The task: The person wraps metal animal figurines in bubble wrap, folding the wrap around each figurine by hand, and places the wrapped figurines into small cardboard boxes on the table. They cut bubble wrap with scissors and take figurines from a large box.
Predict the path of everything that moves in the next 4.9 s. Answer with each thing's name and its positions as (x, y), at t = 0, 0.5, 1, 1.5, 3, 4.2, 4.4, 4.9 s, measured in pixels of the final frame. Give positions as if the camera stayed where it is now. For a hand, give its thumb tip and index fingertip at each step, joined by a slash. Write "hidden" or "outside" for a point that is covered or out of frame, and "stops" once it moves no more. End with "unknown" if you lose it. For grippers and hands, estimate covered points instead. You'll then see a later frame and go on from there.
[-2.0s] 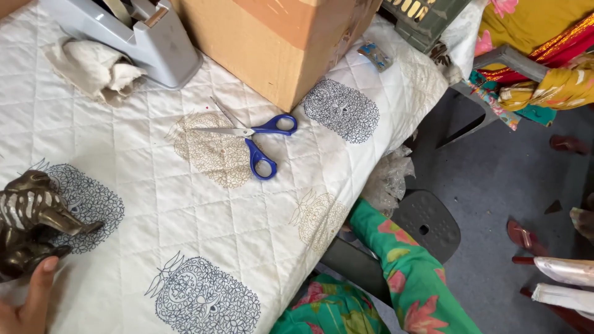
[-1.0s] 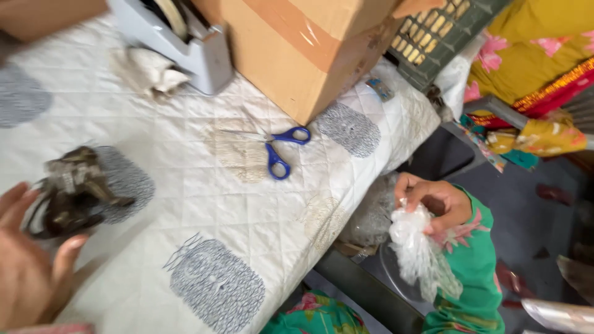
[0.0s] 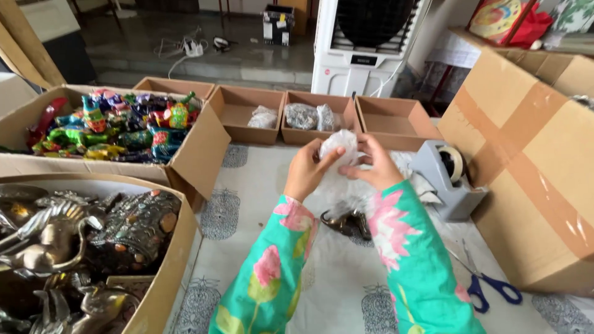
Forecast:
clear bubble wrap sheet: (340, 165) (324, 154) (316, 168) (326, 181) (316, 201) (317, 200) (313, 200) (312, 197)
left hand: (340, 150)/(325, 153) (296, 136)/(293, 134) (287, 133)/(282, 131) (300, 141)/(293, 133) (304, 136)/(295, 144) (302, 129)/(292, 144) (295, 132)/(287, 145) (289, 125)/(287, 135)
right hand: (346, 169)/(355, 137) (361, 125)/(354, 115) (323, 156)/(322, 115) (340, 129)/(339, 122) (347, 176)/(333, 146) (315, 155)/(319, 147) (320, 153)/(321, 146) (344, 131)/(337, 130)

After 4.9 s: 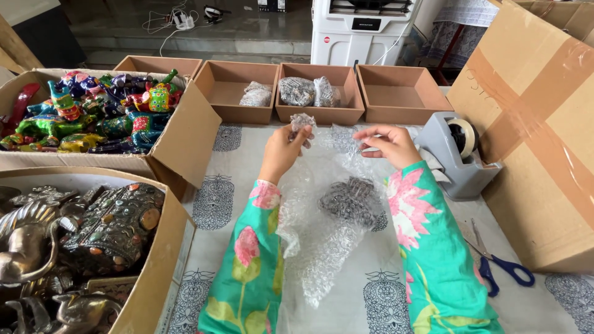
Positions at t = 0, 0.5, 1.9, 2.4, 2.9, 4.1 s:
clear bubble wrap sheet: (329, 204) (326, 205) (361, 200) (335, 204) (322, 219) (350, 196)
left hand: (309, 128)/(308, 137) (309, 124)/(310, 134) (336, 140)/(332, 118) (304, 163)/(300, 158) (322, 161)/(319, 158) (323, 161)/(325, 140)
right hand: (368, 136)/(360, 134) (362, 145)/(358, 133) (380, 128)/(389, 127) (389, 137)/(392, 141) (324, 167)/(327, 136) (355, 137)/(356, 139)

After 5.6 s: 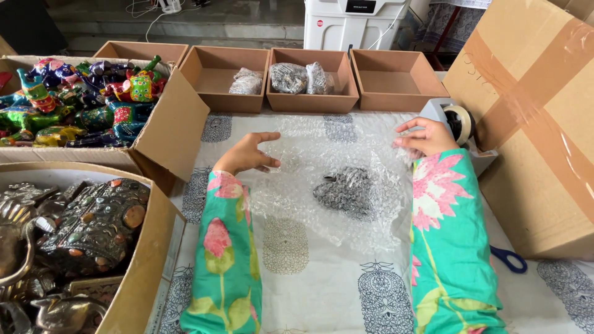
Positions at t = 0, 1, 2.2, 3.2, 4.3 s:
clear bubble wrap sheet: (334, 190) (333, 202) (326, 212) (322, 212) (336, 204)
blue-handled scissors: (499, 254) (499, 254) (499, 272) (495, 230) (416, 201)
left hand: (278, 165)/(279, 135) (297, 176)/(304, 145) (398, 187)/(395, 185) (391, 203)/(394, 192) (402, 160)/(395, 149)
right hand: (399, 144)/(396, 134) (409, 127)/(414, 105) (464, 258)/(474, 238) (488, 261)/(499, 242) (422, 228)/(430, 220)

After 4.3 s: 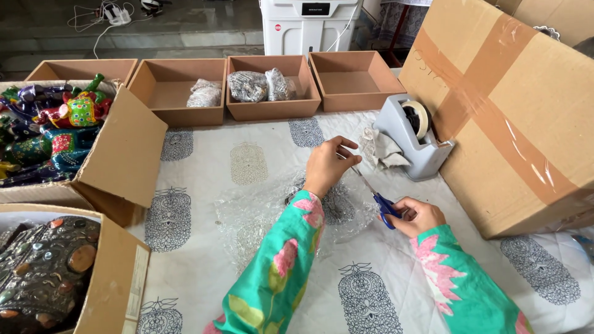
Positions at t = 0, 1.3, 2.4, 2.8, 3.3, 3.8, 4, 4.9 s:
clear bubble wrap sheet: (292, 213) (293, 212) (293, 212) (293, 212) (293, 212) (293, 212) (293, 212) (279, 229)
blue-handled scissors: (377, 197) (414, 187) (403, 192) (404, 206) (399, 210) stops
left hand: (360, 159)/(354, 148) (345, 139)/(343, 132) (359, 144)/(352, 153) (397, 197)/(402, 177) (418, 200)/(419, 156) (370, 128)/(361, 107) (339, 112)/(325, 95) (265, 100)/(252, 87)
right hand: (388, 220)/(395, 211) (417, 208)/(424, 198) (415, 216)/(424, 203) (413, 204)/(425, 200) (431, 208)/(434, 195) unknown

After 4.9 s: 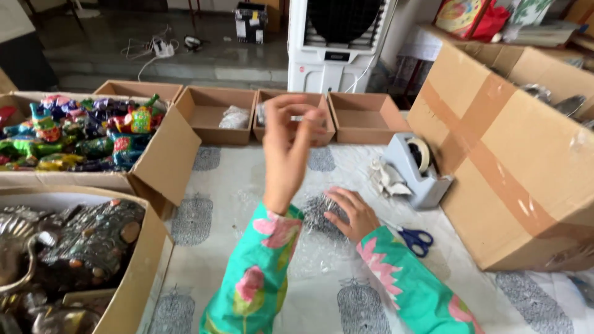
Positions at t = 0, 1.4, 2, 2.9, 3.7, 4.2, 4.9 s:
bronze metal lion figurine: (323, 213) (335, 201) (345, 206) (392, 174) (343, 203) (334, 217) (334, 218)
clear bubble wrap sheet: (306, 227) (300, 213) (294, 219) (297, 216) (312, 225) (310, 229) (317, 226)
left hand: (311, 116)/(301, 106) (293, 239)/(284, 185) (260, 215)/(271, 175) (308, 241)/(297, 188) (287, 239)/(296, 193) (294, 236)/(296, 192) (312, 260)/(312, 194)
right hand: (327, 215)/(328, 195) (352, 213)/(367, 172) (346, 229)/(350, 186) (367, 196)/(403, 163) (330, 223)/(355, 180) (341, 233)/(348, 188) (327, 246)/(331, 197)

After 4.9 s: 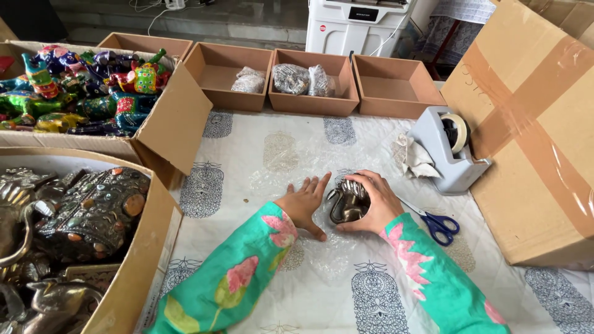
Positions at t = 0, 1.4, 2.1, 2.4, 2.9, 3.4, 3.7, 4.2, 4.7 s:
clear bubble wrap sheet: (329, 209) (327, 211) (324, 210) (327, 211) (322, 210) (322, 210) (321, 211) (321, 197) (322, 193)
left hand: (323, 243)/(326, 174) (313, 239)/(329, 170) (306, 169)/(309, 155) (317, 186)/(329, 171) (317, 197)/(310, 169) (318, 197)/(313, 167) (357, 206)/(349, 193) (357, 231)/(355, 227) (357, 220)/(353, 213)
right hand: (339, 231)/(347, 178) (339, 217)/(353, 175) (352, 206)/(354, 180) (337, 235)/(342, 182) (337, 235)/(343, 186) (344, 231)/(350, 183) (364, 190)/(369, 169) (363, 200)/(363, 185) (362, 221)/(350, 187)

